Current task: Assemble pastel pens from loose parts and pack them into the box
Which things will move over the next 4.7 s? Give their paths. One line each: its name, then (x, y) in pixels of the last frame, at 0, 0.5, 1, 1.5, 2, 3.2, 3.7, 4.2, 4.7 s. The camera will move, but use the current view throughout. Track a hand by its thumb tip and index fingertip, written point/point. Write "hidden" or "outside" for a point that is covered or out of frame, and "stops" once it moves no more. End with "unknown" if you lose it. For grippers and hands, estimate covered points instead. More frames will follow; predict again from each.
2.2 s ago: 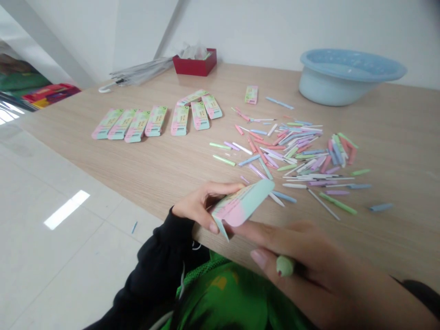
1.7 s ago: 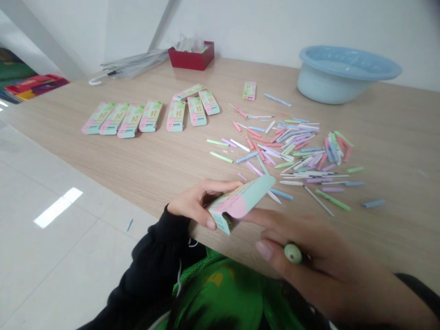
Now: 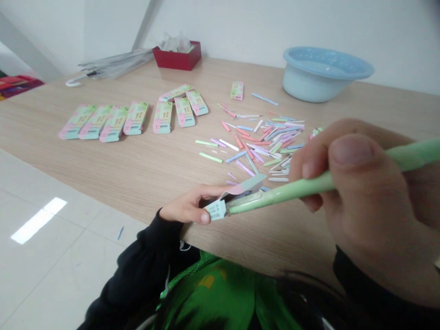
pastel pen box: (230, 197) (221, 197) (218, 194) (216, 185) (223, 183) (228, 186) (227, 190) stops
green pen: (265, 197) (249, 174) (224, 183) (222, 188) hidden hidden hidden hidden hidden
left hand: (212, 227)/(237, 210) (209, 216)/(238, 211) (198, 214)/(237, 201) (207, 215)/(234, 201) (206, 192)/(234, 189) (214, 196)/(227, 193) unknown

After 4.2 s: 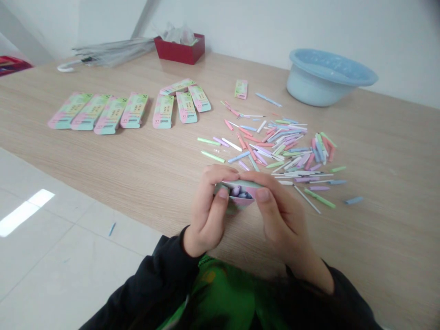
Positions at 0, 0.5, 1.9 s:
left hand: (226, 192)/(236, 176) (226, 202)/(241, 188) (230, 186)/(244, 191)
right hand: (252, 191)/(239, 176) (250, 196)/(236, 185) (244, 216)/(244, 194)

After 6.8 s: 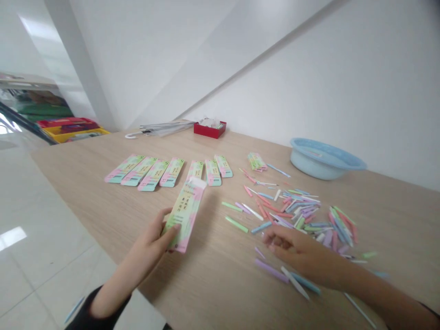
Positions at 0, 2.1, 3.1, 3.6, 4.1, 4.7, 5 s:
pastel pen box: (186, 214) (197, 213) stops
coral pink pen barrel: hidden (333, 248) (319, 233) (244, 226) (224, 222) (231, 217) (226, 215)
small pink pen plunger: hidden hidden hidden hidden hidden (262, 203) (254, 209)

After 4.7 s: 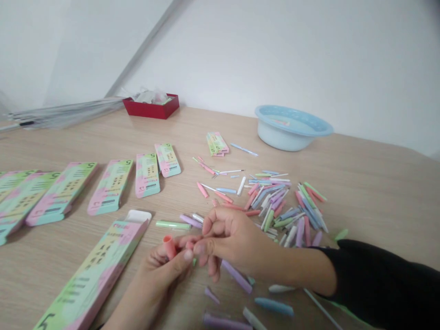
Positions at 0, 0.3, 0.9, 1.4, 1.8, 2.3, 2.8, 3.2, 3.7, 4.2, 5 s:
coral pink pen barrel: (170, 249) (164, 245) (171, 242) (157, 243) (181, 268) (210, 278) (208, 272) (208, 275) (211, 285) (213, 280) (215, 290)
small pink pen plunger: (195, 244) (190, 248) (182, 256) (183, 244) (218, 303) outside outside outside outside outside outside
left hand: (204, 247)/(197, 268) (187, 235)/(185, 253) (185, 234)/(178, 266) (184, 236)/(181, 246) (215, 315)/(220, 307) outside outside outside outside outside outside
right hand: (185, 256)/(203, 236) (204, 237)/(208, 227) (241, 174)/(243, 170) (250, 182)/(246, 185) (276, 307)/(265, 312) outside outside outside outside outside outside

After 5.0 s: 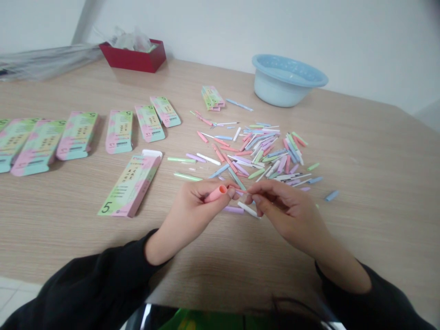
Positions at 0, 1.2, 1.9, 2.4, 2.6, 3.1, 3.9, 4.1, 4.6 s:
coral pink pen barrel: (215, 194) (218, 205) (231, 217) (234, 203) (245, 202) (248, 206) (232, 187) (229, 187) (224, 195)
small pink pen plunger: (239, 192) (244, 196) (243, 201) (260, 187) (285, 186) hidden hidden hidden hidden
left hand: (237, 191)/(247, 196) (239, 199)/(249, 199) (246, 211)/(251, 209) (248, 210)/(252, 211) (250, 207)/(250, 222) (254, 215)/(248, 230) (239, 189)/(249, 203) (238, 189)/(243, 203) (232, 200)/(228, 220)
right hand: (253, 198)/(246, 198) (256, 203)/(249, 200) (252, 207)/(243, 200) (262, 194)/(259, 186) (283, 187)/(288, 186) (260, 205)/(242, 201) (262, 205)/(252, 194) (272, 192)/(263, 189) (280, 192)/(272, 191)

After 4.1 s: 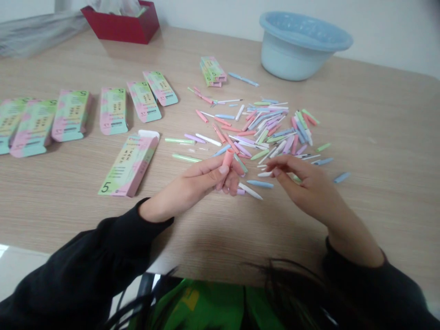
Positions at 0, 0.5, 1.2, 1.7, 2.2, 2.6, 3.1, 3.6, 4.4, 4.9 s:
coral pink pen barrel: (225, 165) (221, 174) (196, 190) (199, 191) (215, 189) (230, 197) (238, 206) (227, 205) (202, 201) (207, 196)
white pen refill: hidden hidden hidden (235, 124) (256, 132) (324, 159) (265, 189) (233, 199) (206, 196) (211, 192)
coral pink pen tip section: hidden hidden hidden hidden hidden hidden hidden (230, 125) (230, 125) (243, 115)
left hand: (236, 166)/(241, 182) (229, 179)/(226, 200) (201, 192)/(203, 209) (203, 192)/(204, 209) (218, 193)/(220, 212) (233, 203)/(234, 220) (244, 213)/(252, 216) (234, 203)/(232, 224) (211, 197)/(207, 220) (214, 193)/(206, 218)
right hand: (275, 173)/(265, 169) (283, 173)/(275, 172) (247, 134)/(242, 139) (243, 130)/(241, 131) unknown

